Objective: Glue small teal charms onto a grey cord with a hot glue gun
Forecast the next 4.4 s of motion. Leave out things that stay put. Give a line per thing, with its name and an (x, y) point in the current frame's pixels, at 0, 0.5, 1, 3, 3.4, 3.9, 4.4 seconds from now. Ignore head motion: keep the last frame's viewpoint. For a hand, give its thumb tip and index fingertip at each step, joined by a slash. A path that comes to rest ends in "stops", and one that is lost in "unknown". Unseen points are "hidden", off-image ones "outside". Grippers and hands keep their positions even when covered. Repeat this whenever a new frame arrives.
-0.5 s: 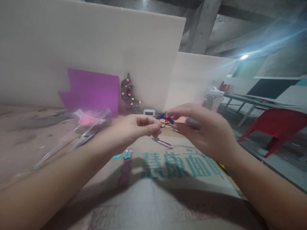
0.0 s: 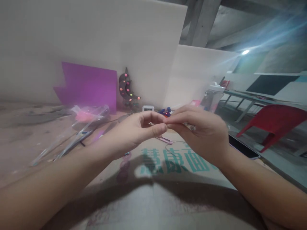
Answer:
thin grey cord: (166, 126) (166, 128) (162, 131) (150, 164) (152, 175) (152, 181) (153, 182)
teal flower charm: (128, 153) (128, 153) (128, 153) (128, 153) (128, 153) (120, 155) (119, 155)
left hand: (170, 127)/(167, 123) (165, 128)/(160, 137) (167, 128)/(166, 137) (149, 126)/(146, 130) (122, 154)/(130, 147) (129, 156)/(134, 149) (126, 154)/(131, 152)
right hand: (167, 123)/(162, 127) (179, 103)/(182, 113) (161, 133)/(160, 130) (200, 111)/(194, 111) (149, 155)/(145, 156) (149, 154)/(146, 154) (150, 154)/(147, 154)

